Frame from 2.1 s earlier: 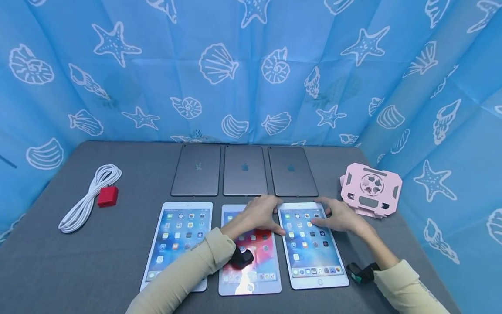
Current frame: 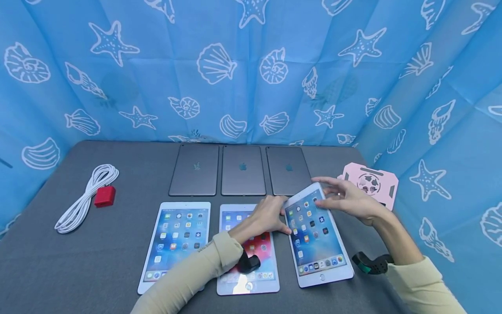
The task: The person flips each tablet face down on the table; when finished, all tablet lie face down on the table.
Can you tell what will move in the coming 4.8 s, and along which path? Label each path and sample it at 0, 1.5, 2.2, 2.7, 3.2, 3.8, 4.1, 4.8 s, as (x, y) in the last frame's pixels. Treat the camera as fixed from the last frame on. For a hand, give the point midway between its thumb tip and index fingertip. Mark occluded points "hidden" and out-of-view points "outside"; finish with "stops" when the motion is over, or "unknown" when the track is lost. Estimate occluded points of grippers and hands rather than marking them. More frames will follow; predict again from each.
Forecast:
white and gold tablet: (316, 236) (304, 232) (291, 236) (296, 241) (306, 244) stops
left hand: (296, 216) (301, 190) (283, 197) (278, 207) (285, 213) (289, 211) (289, 210) (277, 207)
right hand: (320, 192) (302, 192) (293, 209) (300, 212) (311, 213) (315, 212) (315, 212) (302, 208)

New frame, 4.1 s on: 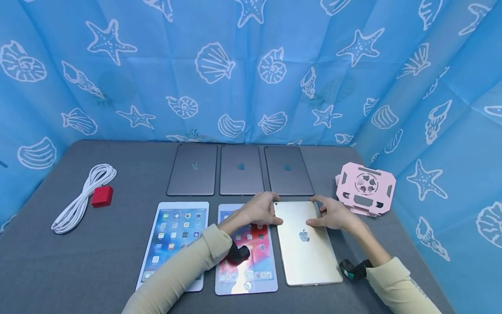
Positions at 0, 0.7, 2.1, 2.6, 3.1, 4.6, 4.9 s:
white and gold tablet with red wallpaper: (246, 248) (246, 248) (246, 248) (246, 248) (246, 246) (247, 240) (252, 238)
left hand: (287, 210) (275, 207) (226, 219) (228, 220) (228, 220) (238, 219) (245, 218)
right hand: (314, 211) (300, 208) (265, 214) (265, 214) (266, 210) (265, 194) (264, 191)

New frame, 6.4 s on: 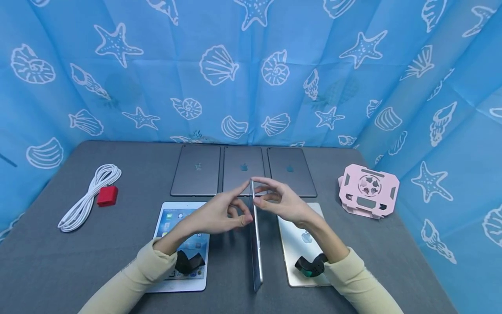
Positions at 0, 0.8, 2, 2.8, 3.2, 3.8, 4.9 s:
white and gold tablet with red wallpaper: (256, 235) (243, 239) (246, 244) (249, 246) stops
left hand: (257, 197) (239, 198) (229, 212) (233, 217) (234, 217) (235, 216) (193, 209)
right hand: (257, 189) (250, 210) (258, 217) (261, 218) (262, 217) (262, 217) (223, 203)

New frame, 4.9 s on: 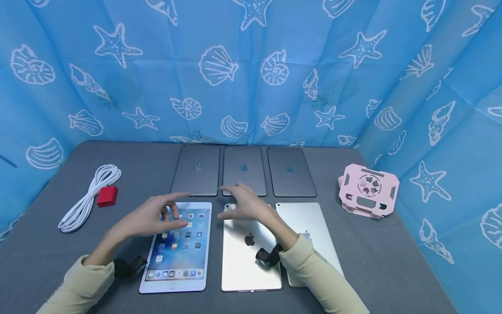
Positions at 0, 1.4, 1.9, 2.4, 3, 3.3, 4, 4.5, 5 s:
white and gold tablet: (179, 246) (179, 246) (178, 246) (177, 245) (180, 242) (184, 239) (194, 237) (200, 234) (197, 233)
left hand: (193, 209) (174, 215) (173, 215) (175, 215) (180, 214) (185, 213) (197, 211) (205, 210) (204, 208)
right hand: (222, 203) (213, 214) (214, 215) (215, 210) (213, 203) (213, 198) (215, 192) (214, 190) (209, 188)

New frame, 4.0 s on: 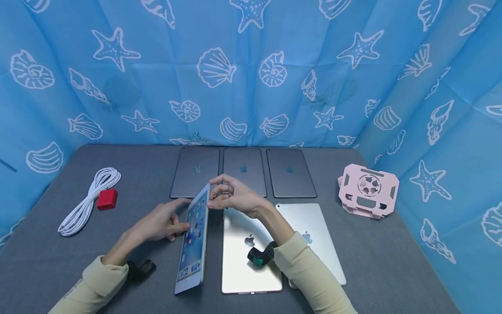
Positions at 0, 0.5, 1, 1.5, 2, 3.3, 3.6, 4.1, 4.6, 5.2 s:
white and gold tablet: (194, 239) (200, 236) (197, 235) (191, 237) (184, 240) (172, 242) (174, 244) (184, 246) stops
left hand: (197, 213) (204, 212) (203, 209) (196, 192) (186, 191) (164, 199) (164, 204) (172, 213) (178, 216) (180, 216)
right hand: (214, 194) (213, 192) (208, 190) (201, 195) (195, 202) (197, 215) (200, 217) (208, 219) stops

